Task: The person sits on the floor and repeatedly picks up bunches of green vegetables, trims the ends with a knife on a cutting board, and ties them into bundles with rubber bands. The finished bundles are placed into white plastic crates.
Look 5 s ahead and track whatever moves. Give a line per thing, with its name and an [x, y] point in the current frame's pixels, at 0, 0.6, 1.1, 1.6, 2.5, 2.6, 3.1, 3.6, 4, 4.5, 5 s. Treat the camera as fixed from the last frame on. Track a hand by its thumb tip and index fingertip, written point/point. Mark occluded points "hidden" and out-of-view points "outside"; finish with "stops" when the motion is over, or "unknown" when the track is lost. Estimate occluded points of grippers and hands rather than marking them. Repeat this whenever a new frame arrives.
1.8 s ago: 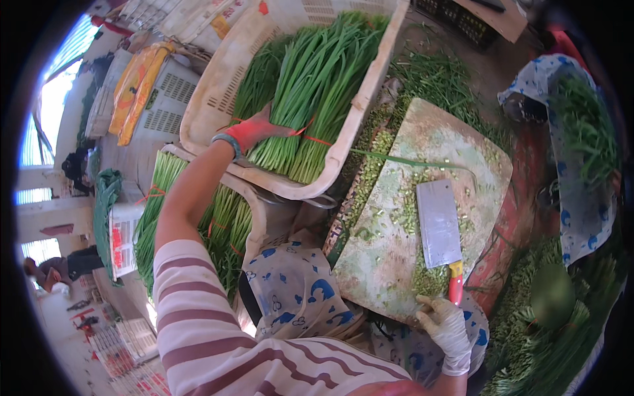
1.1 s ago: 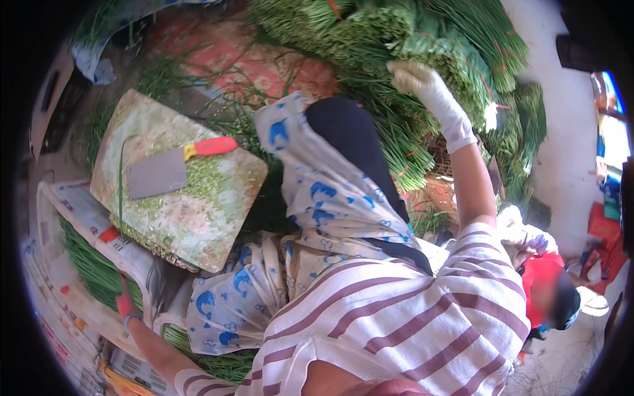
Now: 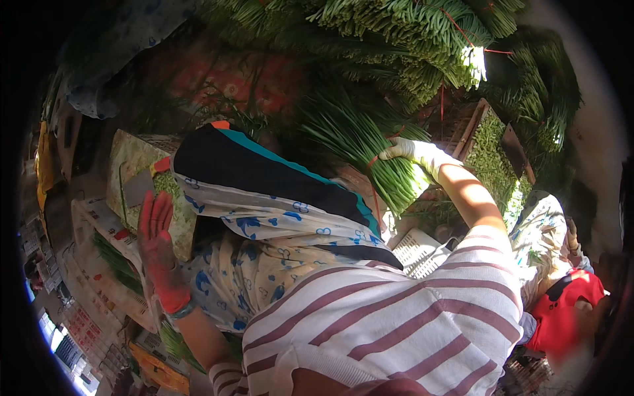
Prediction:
bundle of garlic chives with red tie: [367, 150] [160, 174] [80, 210] [154, 280] [120, 282] [113, 270] [134, 190] [82, 332] outside [200, 354] [182, 358]
left hand: [159, 232]/[148, 194] [105, 218]/[136, 149] [111, 289]/[101, 242] [139, 289]/[116, 263] [101, 283]/[85, 278] [91, 275]/[80, 286] [111, 329]/[98, 310] [109, 350]/[83, 331] outside [206, 341]/[195, 350] [178, 334]/[163, 352]
right hand: [380, 155]/[370, 146] [185, 135]/[170, 58] unknown

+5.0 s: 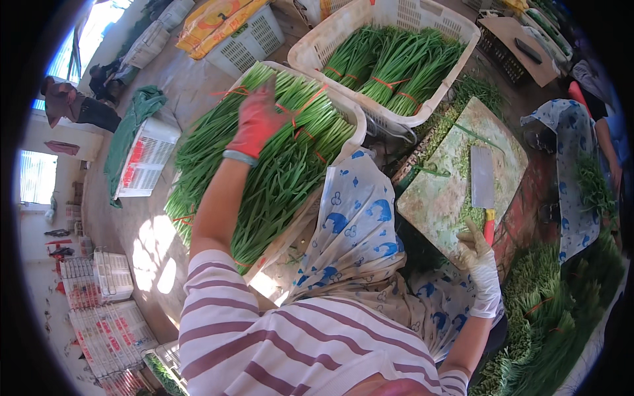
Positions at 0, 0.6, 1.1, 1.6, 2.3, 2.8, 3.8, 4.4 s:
bundle of garlic chives with red tie: [277, 144] [268, 132] [275, 139] [276, 140] [266, 150] stops
bundle of garlic chives with red tie: hidden hidden hidden hidden [430, 341] [425, 341] [487, 246] [434, 171]
left hand: [293, 115]/[270, 73] [276, 113]/[273, 84] [287, 118]/[277, 89] [288, 121]/[280, 84] [255, 86]/[231, 64] [301, 84]/[278, 54] [479, 301]/[511, 285] [414, 211]/[460, 187]
right hand: [458, 247]/[468, 221] [419, 234]/[427, 204] [418, 243]/[428, 218] [426, 254]/[441, 226] [392, 363]/[410, 372] [400, 359]/[419, 370] [483, 357]/[510, 320] [435, 307]/[476, 285]

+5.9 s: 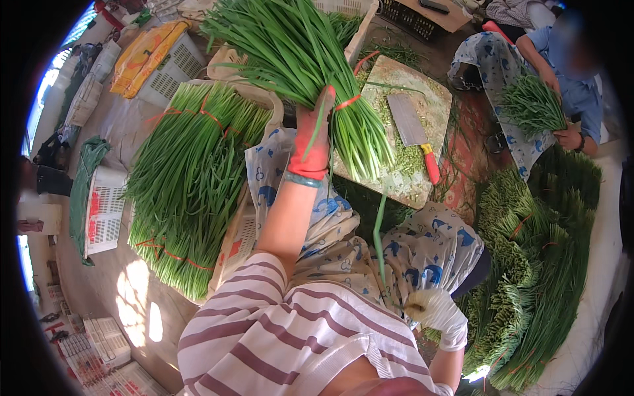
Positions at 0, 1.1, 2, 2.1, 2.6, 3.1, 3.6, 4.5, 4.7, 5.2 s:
bundle of garlic chives with red tie: [317, 84] [388, 148] [383, 144] [387, 149] [328, 102] [357, 137] [367, 135] [293, 72] [274, 72] [357, 109]
single garlic chive stalk: hidden hidden hidden hidden hidden hidden [377, 196] [456, 232] [498, 279] [490, 204]
left hand: [330, 89]/[320, 74] [377, 151]/[406, 166] [366, 148]/[389, 156] [368, 149]/[396, 161] [289, 91]/[356, 95] [328, 132]/[364, 136] [350, 133]/[378, 140] [274, 69]/[309, 70] [253, 70]/[293, 67] [326, 92]/[359, 99]
right hand: [407, 310]/[408, 306] [436, 226]/[451, 186] [406, 213]/[413, 208] [404, 225]/[408, 221] [438, 218]/[442, 193] [458, 172]/[455, 156] [380, 211]/[377, 198] [530, 334]/[530, 328] [553, 298]/[553, 297] [516, 169]/[512, 159]

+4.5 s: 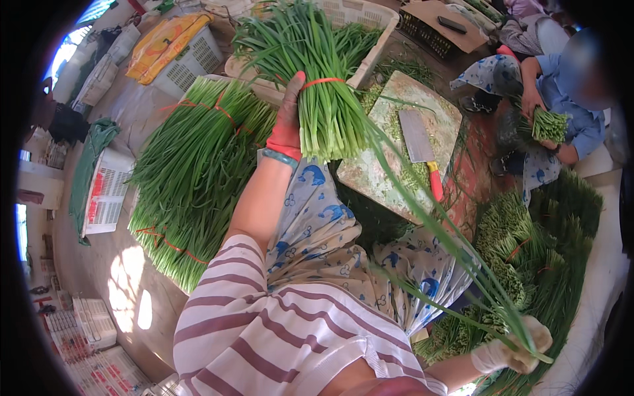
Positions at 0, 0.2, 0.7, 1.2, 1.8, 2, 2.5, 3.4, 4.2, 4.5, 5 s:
bundle of garlic chives with red tie: [315, 79] [297, 76] [374, 123] [363, 205] [427, 166] [397, 166] [405, 151] [405, 151] [408, 148] stops
single garlic chive stalk: [456, 252] [491, 301] [492, 229] [486, 245] [440, 214] [439, 214] [404, 188] [438, 183] [401, 174] [401, 175] [411, 161]
left hand: [298, 74]/[332, 79] [278, 72]/[316, 74] [347, 104]/[377, 114] [350, 180]/[372, 201] [411, 166]/[415, 171] [393, 166]/[396, 164] [413, 188]/[419, 187] [367, 154]/[384, 133] [372, 158]/[377, 132] [373, 155]/[376, 131] [346, 164]/[363, 119]
right hand: [517, 357]/[518, 351] [543, 324]/[543, 323] [520, 197]/[517, 188] [496, 208]/[500, 200] [434, 197]/[438, 191] [434, 196]/[435, 194] [413, 159]/[406, 147] [422, 177]/[422, 162] [386, 171]/[385, 161] [384, 172]/[385, 163] [396, 157]/[399, 157]

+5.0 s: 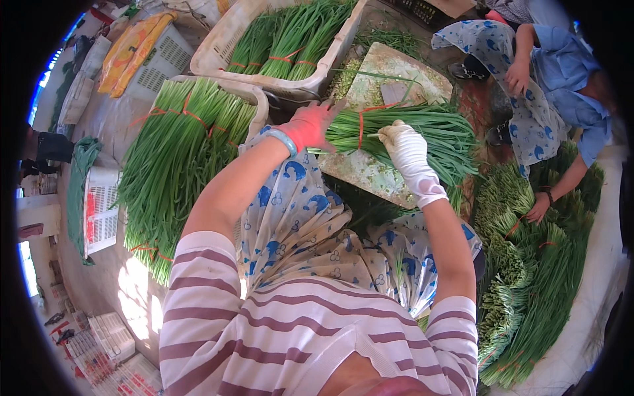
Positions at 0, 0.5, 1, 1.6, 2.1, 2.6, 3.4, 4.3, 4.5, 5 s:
left hand: [329, 148]/[343, 99] [343, 137]/[345, 102] [344, 134]/[344, 107] [341, 138]/[345, 105] [324, 132]/[339, 105] [329, 127]/[334, 111] [319, 126]/[324, 122] [304, 126]/[313, 102] [290, 131]/[305, 113] [309, 182]/[339, 155]
right hand: [382, 137]/[385, 136] [380, 136]/[388, 137] [379, 141]/[385, 135] [379, 134]/[380, 133] [384, 139]/[385, 138] [346, 129]/[354, 120] [354, 111]/[359, 114] [334, 126]/[338, 123] [326, 128]/[328, 125] [363, 139]/[372, 138]

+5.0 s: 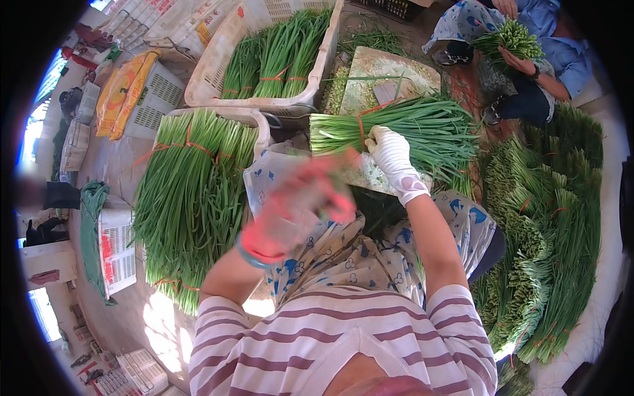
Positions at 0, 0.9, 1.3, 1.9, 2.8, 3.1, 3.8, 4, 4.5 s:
bundle of garlic chives with red tie: [393, 132] [396, 124] [391, 124] [393, 122] [381, 132] [379, 168] [337, 153] [345, 166] [353, 102]
left hand: [317, 191]/[342, 160] [336, 155]/[342, 109] [338, 156]/[341, 109] [335, 154]/[347, 104] [334, 152]/[371, 170] [345, 172]/[376, 190] [294, 129]/[322, 92] [332, 141]/[332, 105] [386, 111]/[325, 33]
right hand: [363, 143]/[371, 141] [377, 151]/[389, 137] [388, 172]/[391, 168] [344, 156]/[346, 151] [439, 175]/[452, 148] [399, 184]/[377, 147] [344, 157]/[358, 51] [329, 128]/[363, 30] [392, 184]/[415, 80]

